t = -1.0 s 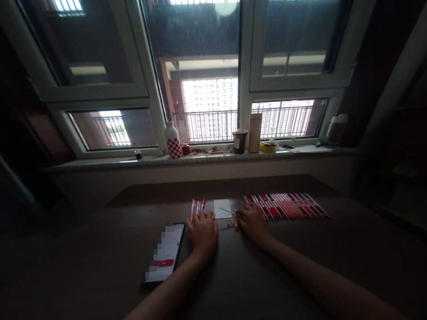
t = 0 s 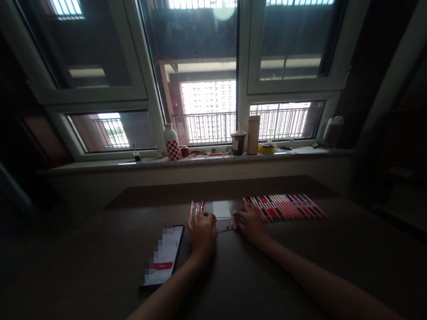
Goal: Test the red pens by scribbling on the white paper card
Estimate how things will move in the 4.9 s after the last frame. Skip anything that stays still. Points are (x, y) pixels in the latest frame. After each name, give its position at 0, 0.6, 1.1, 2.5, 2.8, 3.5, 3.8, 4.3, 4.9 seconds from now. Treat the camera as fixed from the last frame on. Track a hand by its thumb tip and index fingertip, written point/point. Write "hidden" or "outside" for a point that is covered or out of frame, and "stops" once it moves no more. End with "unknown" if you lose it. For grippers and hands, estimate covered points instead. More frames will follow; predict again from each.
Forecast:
left hand: (213, 220)/(215, 219) (216, 225)/(215, 219) (216, 225)/(215, 219) (221, 224)/(223, 222) (220, 224)/(223, 223) (220, 225)/(221, 223) (219, 227)/(222, 223) (220, 227)/(221, 222) (220, 229)/(214, 218)

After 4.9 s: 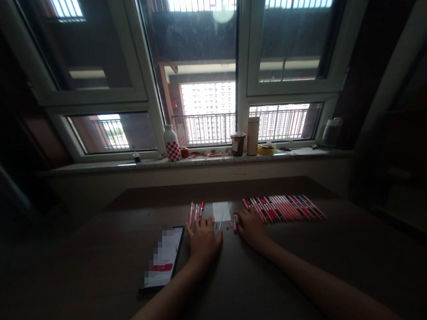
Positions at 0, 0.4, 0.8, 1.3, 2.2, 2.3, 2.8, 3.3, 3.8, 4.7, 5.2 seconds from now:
left hand: (220, 230)/(214, 219) (220, 230)/(214, 220) (220, 230)/(214, 219) (220, 230)/(214, 219) (220, 229)/(214, 219) (219, 230)/(214, 219) (227, 233)/(231, 224) (229, 235)/(233, 230) (225, 231)/(230, 228) (219, 223)/(222, 223) (220, 222)/(223, 223)
right hand: (241, 222)/(234, 215) (236, 218)/(234, 216) (231, 222)/(231, 222) (230, 223)/(231, 223) (235, 217)/(229, 212) (236, 217)/(229, 214) (236, 216)/(234, 215) (237, 215)/(234, 213) (237, 215)/(234, 213) (233, 216)/(233, 216) (230, 220)/(227, 217)

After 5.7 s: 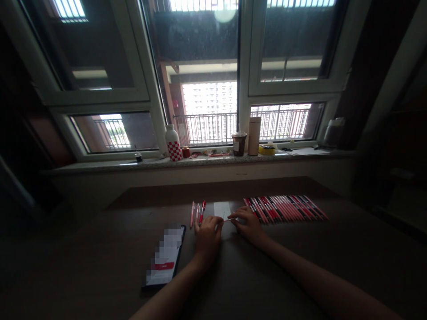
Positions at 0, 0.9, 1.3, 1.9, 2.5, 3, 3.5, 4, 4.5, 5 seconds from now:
right hand: (232, 220)/(228, 218) (230, 224)/(229, 222) (229, 224)/(228, 222) (230, 221)/(230, 223) (229, 221)/(229, 223) (244, 219)/(232, 215) (240, 222)/(233, 223) (239, 219)/(232, 219) stops

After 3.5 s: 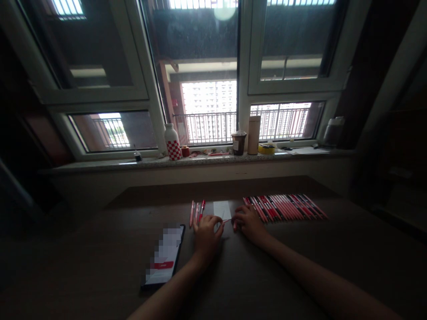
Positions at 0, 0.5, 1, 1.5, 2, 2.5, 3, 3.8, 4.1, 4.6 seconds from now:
red pen cap: (235, 225) (232, 220) (230, 217) (230, 217) (228, 220) (228, 220) (226, 222) (234, 208) stops
translucent red pen barrel: (224, 221) (223, 221) (221, 221) (221, 221) (222, 222) (222, 222) (222, 223) (237, 217) stops
right hand: (240, 221)/(233, 222) (238, 219)/(232, 218) (237, 217)/(233, 216) (237, 217)/(232, 216) (235, 219)/(230, 217) (234, 220)/(229, 218) (232, 221)/(228, 221) (236, 213)/(234, 210) stops

